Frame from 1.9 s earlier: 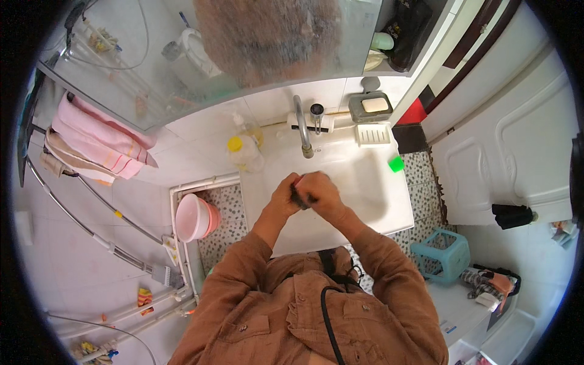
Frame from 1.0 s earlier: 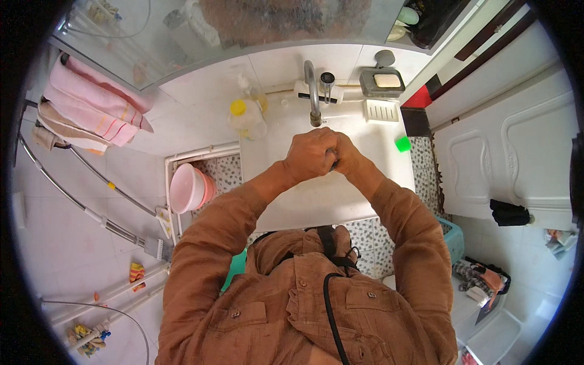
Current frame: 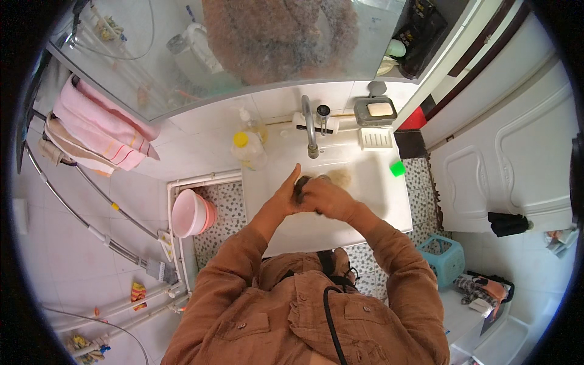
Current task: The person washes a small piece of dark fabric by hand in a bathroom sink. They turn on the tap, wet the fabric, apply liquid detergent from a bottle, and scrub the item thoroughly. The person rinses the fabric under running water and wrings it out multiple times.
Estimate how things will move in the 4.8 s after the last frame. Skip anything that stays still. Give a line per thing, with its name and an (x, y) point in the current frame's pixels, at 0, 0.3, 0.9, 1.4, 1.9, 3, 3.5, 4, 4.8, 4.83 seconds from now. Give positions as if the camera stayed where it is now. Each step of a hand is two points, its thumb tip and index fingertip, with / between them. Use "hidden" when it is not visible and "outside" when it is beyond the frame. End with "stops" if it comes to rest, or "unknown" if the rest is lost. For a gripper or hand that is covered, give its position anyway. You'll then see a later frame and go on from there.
dark gray and maroon cloth: (302, 185) (308, 188) hidden hidden (315, 187) (320, 181) (305, 186) (334, 174) (310, 187) (310, 188)
left hand: (302, 169)/(316, 184) (308, 176)/(310, 178) (335, 186)/(331, 183) (341, 202)/(342, 197) (308, 181)/(305, 183) (313, 164)/(314, 163) (305, 169)/(307, 170) (315, 150)/(317, 151) (303, 165)/(305, 168) (304, 165)/(306, 168)
right hand: (310, 204)/(312, 201) (315, 190)/(317, 190) (324, 161)/(318, 163) (320, 167)/(313, 168) (327, 150)/(326, 152) (338, 125)/(337, 119) (311, 143)/(309, 150) (318, 139)/(310, 145) (302, 140)/(299, 141) (303, 142)/(301, 142)

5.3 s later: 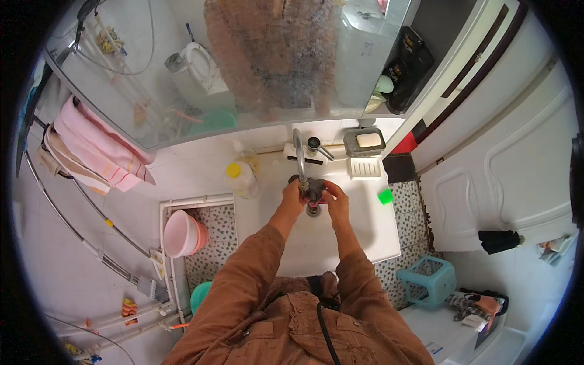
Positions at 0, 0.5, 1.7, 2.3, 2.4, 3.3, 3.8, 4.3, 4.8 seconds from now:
dark gray and maroon cloth: (313, 192) (296, 197) (299, 205) (301, 219) (302, 219) (302, 209) (291, 208) (302, 199) (301, 211)
left hand: (300, 178)/(304, 179) (284, 183)/(283, 187) (294, 204)/(294, 195) (308, 195)/(307, 192) (310, 191)/(309, 189) (309, 191)/(307, 191) (279, 188)/(279, 189) (299, 203)/(297, 194) (304, 200)/(300, 192)
right hand: (323, 191)/(323, 184) (307, 182)/(308, 184) (313, 194)/(313, 190) (311, 188)/(306, 181) (311, 189)/(305, 181) (311, 197)/(308, 185) (315, 211)/(318, 206) (308, 196)/(308, 189) (304, 200)/(305, 189)

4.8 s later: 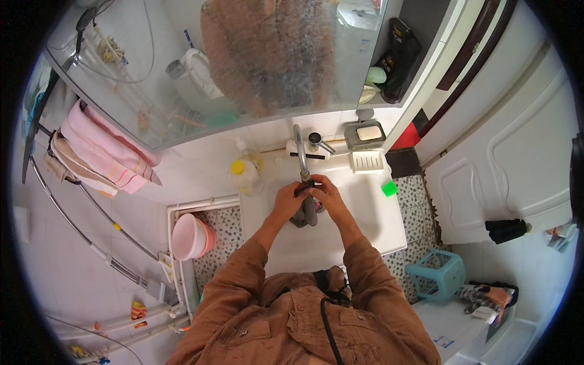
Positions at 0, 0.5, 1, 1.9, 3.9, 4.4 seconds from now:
left hand: (309, 195)/(305, 187) (285, 188)/(288, 179) (306, 196)/(303, 185) (286, 193)/(296, 203) (306, 187)/(307, 183) (305, 187)/(314, 186)
right hand: (309, 195)/(309, 184) (318, 191)/(318, 187) (306, 196)/(304, 184) (310, 199)/(307, 185) (306, 182)/(302, 178) (328, 186)/(313, 187)

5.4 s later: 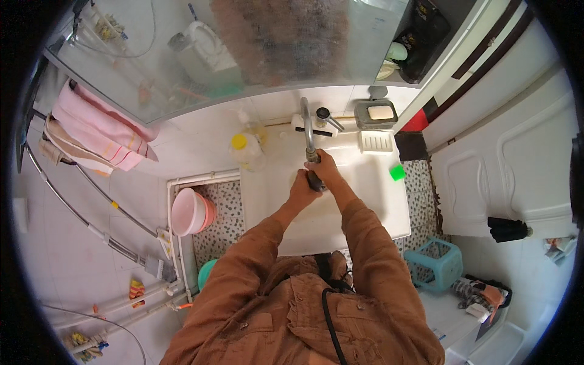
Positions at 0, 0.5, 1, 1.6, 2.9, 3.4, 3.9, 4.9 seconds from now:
left hand: (320, 189)/(309, 174) (320, 163)/(322, 166) (307, 161)/(312, 161) (296, 182)/(286, 174) (298, 154)/(297, 154) (278, 160)/(280, 155) (314, 169)/(308, 155) (322, 172)/(317, 164)
right hand: (310, 165)/(312, 156) (309, 163)/(303, 154) (321, 165)/(327, 159) (317, 155)/(312, 160) (313, 188)/(313, 180) (337, 165)/(333, 158) (315, 165)/(319, 154) (325, 149)/(319, 149)

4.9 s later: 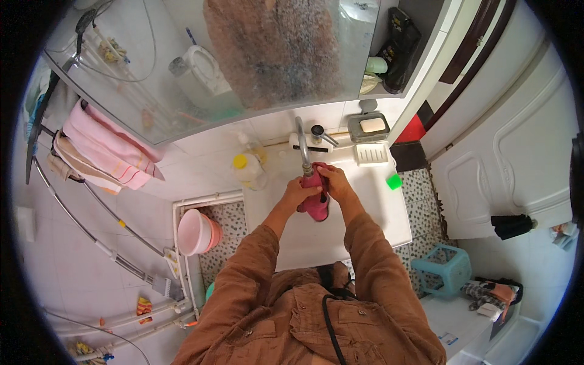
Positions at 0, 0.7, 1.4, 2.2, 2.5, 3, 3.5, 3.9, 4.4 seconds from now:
dark gray and maroon cloth: (316, 193) (312, 191) (292, 193) (314, 200) (315, 201) (312, 192) (310, 186) (310, 195) (317, 180)
left hand: (319, 187)/(314, 180) (303, 180)/(309, 183) (290, 187)/(298, 185) (315, 195)/(321, 192) (311, 195)/(318, 188) (321, 203)/(317, 206) (319, 197)/(312, 192) (317, 180)/(316, 186) (314, 174)/(315, 169)
right hand: (320, 165)/(315, 165) (316, 173)/(316, 171) (284, 190)/(294, 191) (344, 176)/(328, 177) (334, 188)/(319, 189) (305, 173)/(306, 173) (311, 176)/(312, 169) (307, 174)/(302, 170) (320, 172)/(316, 168)

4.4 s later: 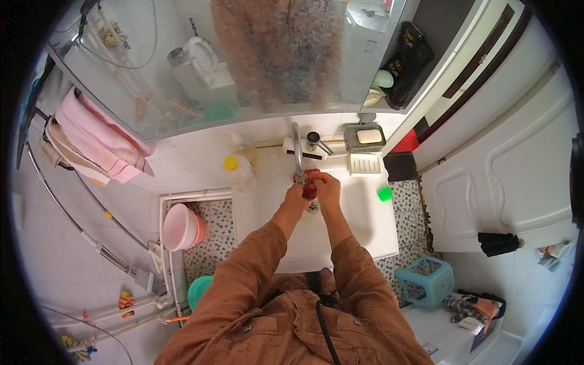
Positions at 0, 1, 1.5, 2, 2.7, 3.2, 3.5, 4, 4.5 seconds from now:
dark gray and maroon cloth: (310, 187) (301, 199) (303, 202) (300, 199) (297, 206) (307, 210) (303, 202) (308, 195) (308, 210)
left hand: (307, 180)/(309, 175) (293, 190)/(292, 178) (282, 184)/(282, 179) (292, 185)/(286, 175) (271, 172)/(283, 178) (290, 204)/(288, 201) (274, 195)/(271, 194) (274, 191)/(268, 190) (284, 221)/(282, 216)
right hand: (315, 180)/(311, 175) (305, 187)/(303, 181) (322, 187)/(327, 182) (314, 180)/(316, 172) (301, 210)/(299, 203) (330, 203)/(332, 199) (340, 204)/(343, 192) (350, 187)/(349, 182) (331, 211)/(329, 207)

